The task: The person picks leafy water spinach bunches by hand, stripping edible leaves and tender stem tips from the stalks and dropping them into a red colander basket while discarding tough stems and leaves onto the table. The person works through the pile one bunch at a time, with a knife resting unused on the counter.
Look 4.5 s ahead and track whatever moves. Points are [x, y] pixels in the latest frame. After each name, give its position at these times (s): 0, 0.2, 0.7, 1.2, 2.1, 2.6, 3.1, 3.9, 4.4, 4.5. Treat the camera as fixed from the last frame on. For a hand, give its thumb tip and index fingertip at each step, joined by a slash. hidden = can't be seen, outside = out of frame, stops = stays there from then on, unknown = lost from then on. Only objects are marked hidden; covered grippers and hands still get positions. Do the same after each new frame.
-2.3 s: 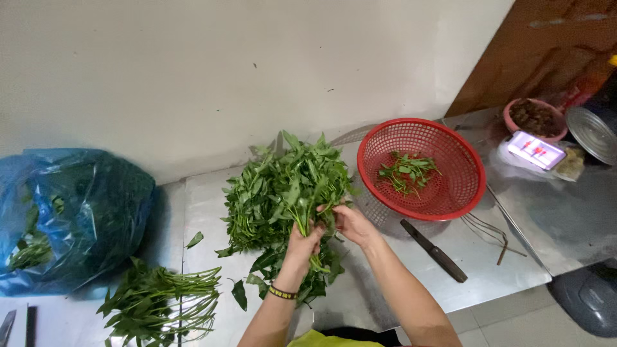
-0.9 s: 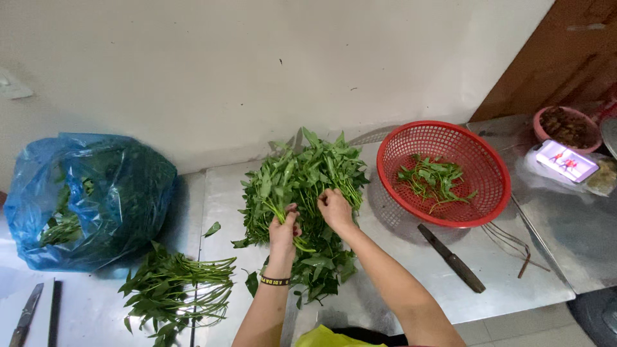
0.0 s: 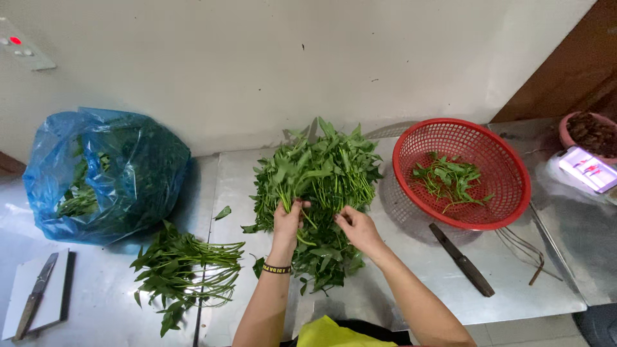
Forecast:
bunch of water spinach stalks: [287, 191] [282, 189] [284, 196] [315, 194] [322, 192] [304, 195] [293, 189] stops
small water spinach sprig: hidden hidden hidden hidden hidden hidden hidden [367, 194] [455, 139] [476, 147]
left hand: [299, 197]/[300, 197] [292, 192]/[294, 193] [303, 197]/[301, 202] [330, 203]/[328, 204] [337, 209]/[338, 207] [319, 203]/[320, 202] [306, 195]/[307, 193] [305, 201]/[303, 197] [298, 193]/[300, 193] [301, 191]/[304, 190]
right hand: [338, 220]/[341, 221] [334, 210]/[337, 207] [331, 207]/[338, 203] [337, 215]/[337, 217] [346, 207]/[341, 206] [329, 210]/[334, 207] [339, 264]/[332, 244] [367, 199]/[363, 199] [420, 172]/[412, 169] [384, 179]/[383, 173]

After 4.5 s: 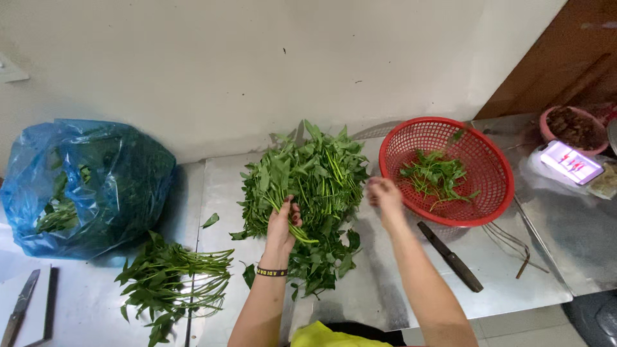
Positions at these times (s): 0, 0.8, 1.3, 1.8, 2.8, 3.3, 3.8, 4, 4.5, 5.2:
bunch of water spinach stalks: [276, 191] [304, 186] [286, 186] [289, 190] [273, 188] [271, 201] [229, 214] [207, 218] [164, 241] [167, 269]
left hand: [288, 196]/[292, 194] [319, 201]/[311, 196] [296, 200]/[299, 197] [303, 202]/[302, 202] [283, 193]/[286, 194] [289, 200]/[291, 195] [244, 210]/[250, 205] [226, 217]/[230, 216] [196, 239]/[209, 235] [105, 292]/[60, 314]
right hand: [371, 180]/[370, 174] [321, 225]/[324, 213] [319, 198]/[314, 196] [310, 228]/[311, 224] [326, 227]/[322, 211] [345, 197]/[325, 195] [287, 225]/[284, 218] [266, 240]/[268, 237] [219, 258]/[207, 239] [208, 277]/[204, 270]

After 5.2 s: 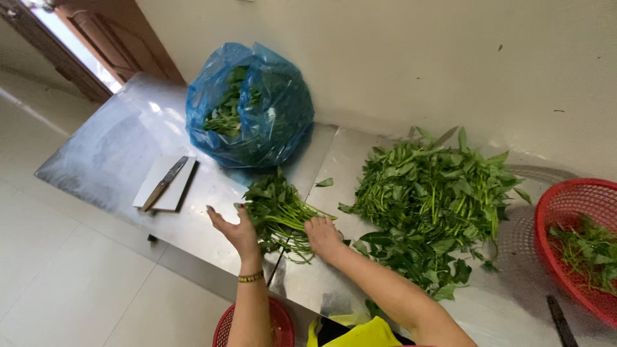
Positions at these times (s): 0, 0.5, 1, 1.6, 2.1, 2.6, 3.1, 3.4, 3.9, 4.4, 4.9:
bunch of water spinach stalks: hidden hidden hidden [479, 208] [450, 205] [443, 198] [428, 187] [455, 198] [431, 193] [420, 187] [436, 196]
left hand: [242, 201]/[207, 201] [303, 227]/[280, 210] [415, 222]/[419, 215] [475, 211]/[477, 204] [450, 206]/[450, 205] [443, 206]/[441, 203] [432, 194]/[432, 195] [449, 213]/[448, 211] [430, 200]/[430, 200] [428, 198]/[426, 195] [449, 209]/[450, 209]
right hand: [309, 231]/[307, 223] [340, 226]/[343, 212] [478, 215]/[488, 216] [466, 242]/[471, 242] [459, 215]/[456, 206] [434, 214]/[435, 210] [441, 256]/[442, 246] [452, 244]/[442, 244] [431, 264]/[437, 260] [480, 239]/[485, 235] [507, 234]/[510, 230]

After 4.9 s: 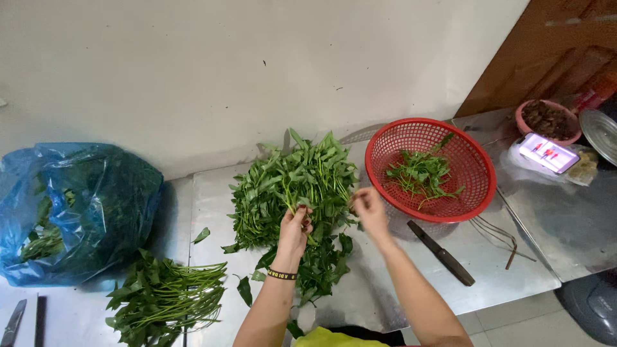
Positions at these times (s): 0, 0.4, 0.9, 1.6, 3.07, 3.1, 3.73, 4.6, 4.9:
bunch of water spinach stalks: [289, 198] [288, 198] [283, 198] [282, 197] [294, 195] [294, 195] [291, 199] [251, 200] [254, 201]
leafy water spinach sprig: hidden [350, 182] [355, 178] [431, 130] [445, 156] stops
left hand: [304, 202]/[305, 202] [301, 202]/[302, 200] [297, 203]/[295, 202] [292, 200]/[292, 203] [308, 200]/[309, 200] [307, 200]/[308, 200] [310, 212]/[309, 211] [265, 197]/[269, 196] [268, 200]/[268, 202]
right hand: [355, 197]/[355, 192] [351, 189]/[350, 183] [362, 189]/[362, 186] [402, 172]/[397, 168] [319, 199]/[321, 202] [317, 201]/[320, 204] [317, 209]/[313, 206] [319, 230]/[321, 226] [323, 198]/[330, 192]

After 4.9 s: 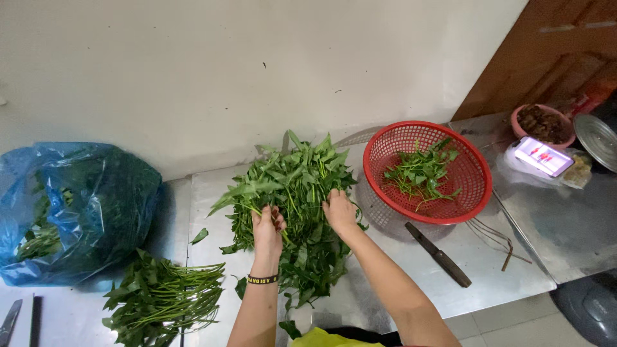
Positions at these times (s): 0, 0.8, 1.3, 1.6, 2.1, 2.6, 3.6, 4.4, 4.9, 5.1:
bunch of water spinach stalks: [253, 201] [272, 198] [283, 199] [258, 199] [239, 210] [281, 206] [248, 206] [287, 197] [280, 201] [267, 197]
left hand: [267, 201]/[267, 203] [287, 202]/[288, 200] [292, 205]/[291, 207] [264, 199]/[268, 202] [249, 210]/[251, 211] [296, 209]/[296, 211] [260, 206]/[261, 207] [296, 206]/[297, 204] [292, 210]/[293, 208] [275, 205]/[275, 203]
right hand: [321, 199]/[328, 193] [294, 223]/[297, 215] [306, 222]/[307, 213] [310, 254]/[310, 243] [285, 212]/[291, 208] [300, 230]/[306, 224] [315, 201]/[319, 198] [308, 230]/[313, 223] [300, 217]/[294, 215] [304, 231]/[305, 224]

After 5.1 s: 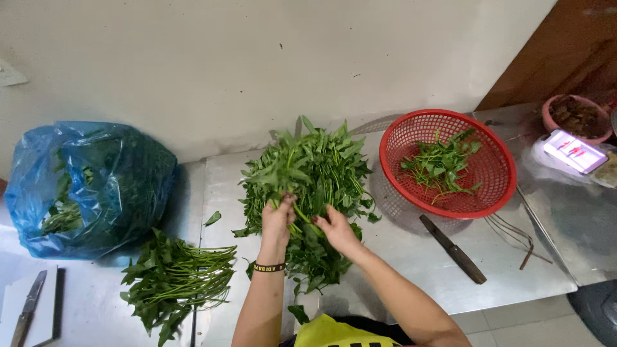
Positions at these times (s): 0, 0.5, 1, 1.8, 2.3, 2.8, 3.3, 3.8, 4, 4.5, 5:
bunch of water spinach stalks: [281, 183] [280, 189] [286, 193] [278, 194] [265, 192] [288, 195] [291, 190] [303, 187] [296, 188] [298, 189] [295, 199]
left hand: [288, 191]/[288, 189] [290, 196]/[290, 193] [300, 197]/[303, 194] [299, 202]/[298, 201] [278, 195]/[274, 196] [309, 197]/[311, 194] [306, 198]/[306, 197] [318, 202]/[317, 197] [315, 200]/[313, 196] stops
right hand: [316, 219]/[318, 212] [315, 220]/[321, 217] [320, 226]/[321, 225] [308, 237]/[311, 219] [329, 196]/[340, 190] [332, 226]/[335, 214] [328, 202]/[326, 184] [323, 192]/[321, 189] [344, 189]/[342, 185] [327, 199]/[338, 209] [329, 235]/[336, 233]

